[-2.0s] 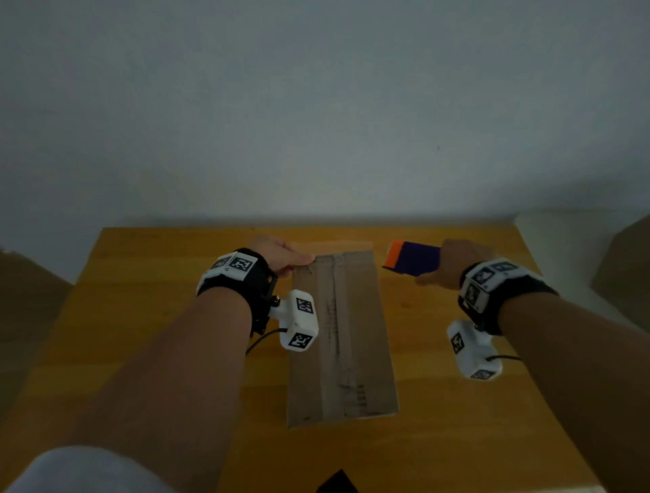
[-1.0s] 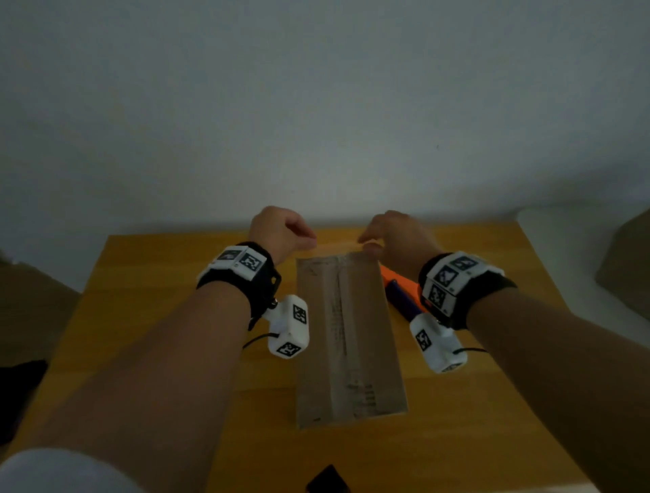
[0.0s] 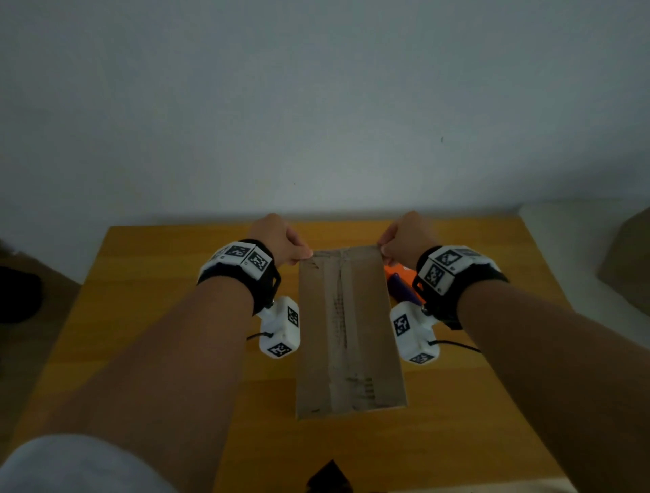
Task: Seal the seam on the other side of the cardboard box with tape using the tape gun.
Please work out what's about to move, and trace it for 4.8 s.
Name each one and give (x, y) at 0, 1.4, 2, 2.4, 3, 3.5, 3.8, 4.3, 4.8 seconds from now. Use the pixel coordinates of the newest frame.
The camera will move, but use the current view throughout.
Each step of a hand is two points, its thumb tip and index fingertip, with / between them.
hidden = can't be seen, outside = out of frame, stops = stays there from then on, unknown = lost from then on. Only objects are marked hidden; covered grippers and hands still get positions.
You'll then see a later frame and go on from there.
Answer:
brown cardboard box: (348, 331) (352, 334) (304, 314) (309, 300) (332, 333) (346, 338) stops
orange and purple tape gun: (404, 287) (404, 287) (404, 287) (404, 287) (404, 287) (410, 287) (411, 284) (414, 218) (400, 209)
left hand: (313, 250)/(307, 256) (364, 266)/(379, 236) (260, 252)/(271, 237) (292, 285)/(257, 277) (324, 259)/(301, 259) (319, 270)/(302, 271) (322, 267)/(303, 267) (351, 191)/(351, 202) (340, 193)/(341, 191)
right hand: (385, 244)/(382, 253) (388, 273)/(394, 282) (386, 260)/(394, 278) (369, 268)/(387, 286) (388, 247)/(384, 251) (406, 313)/(424, 305) (418, 303)/(424, 301) (429, 217)/(443, 223) (423, 208)/(435, 210)

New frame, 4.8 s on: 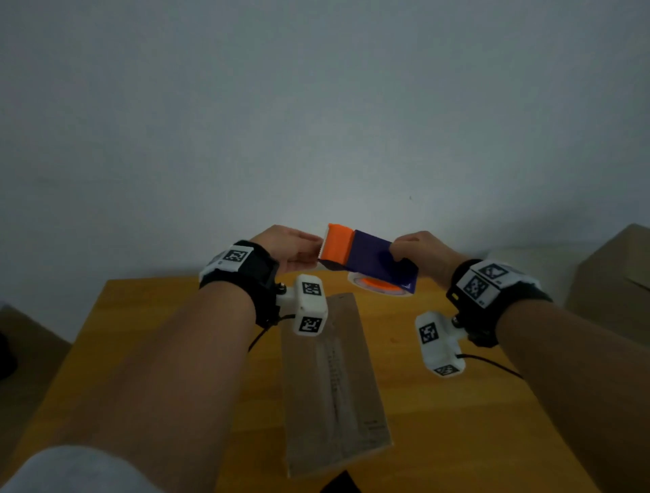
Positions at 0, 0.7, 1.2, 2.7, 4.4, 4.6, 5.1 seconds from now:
orange and purple tape gun: (370, 259) (340, 269) (382, 281) (381, 280) (397, 287) (385, 285) (381, 288)
left hand: (322, 246)/(324, 244) (294, 267)/(292, 269) (273, 298)/(273, 299) (293, 310)/(280, 303) (296, 315)/(274, 302) (294, 315)/(281, 306) (299, 314)/(284, 305)
right hand: (391, 257)/(401, 259) (368, 292)/(365, 261) (415, 300)/(407, 269) (413, 293)/(402, 269) (427, 289)/(417, 270) (411, 281)/(403, 267) (398, 288)/(398, 271)

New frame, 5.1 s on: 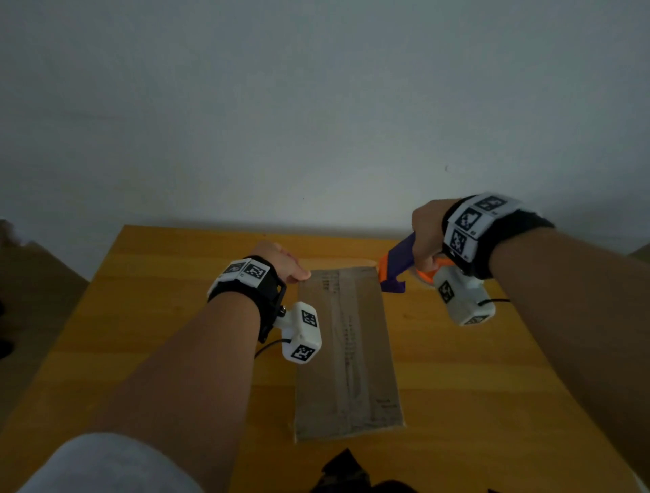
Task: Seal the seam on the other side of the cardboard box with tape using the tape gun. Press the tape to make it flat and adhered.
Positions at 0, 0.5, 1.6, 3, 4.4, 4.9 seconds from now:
orange and purple tape gun: (406, 261) (405, 280) (416, 307) stops
left hand: (314, 279)/(299, 268) (310, 281)/(298, 272) (311, 277)/(301, 265) (317, 269)/(313, 269) (314, 272)/(309, 275) (322, 281)/(316, 283)
right hand: (423, 263)/(427, 245) (405, 276)/(417, 269) (420, 323)/(441, 323) (364, 267)/(366, 270) (367, 268)/(381, 287) (372, 269)/(384, 295)

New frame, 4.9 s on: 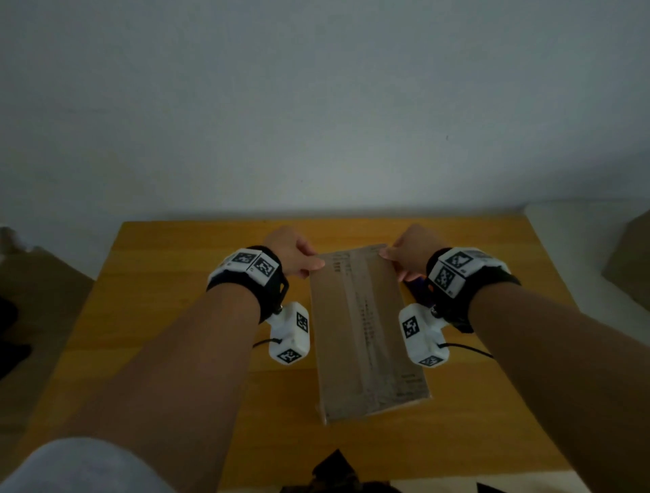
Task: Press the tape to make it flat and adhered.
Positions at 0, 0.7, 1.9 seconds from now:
brown cardboard box: (366, 332) (368, 333) (345, 215)
left hand: (326, 262)/(320, 265) (357, 262)/(379, 235) (290, 221)/(292, 207)
right hand: (377, 246)/(391, 271) (416, 260)/(424, 297) (399, 219)/(400, 220)

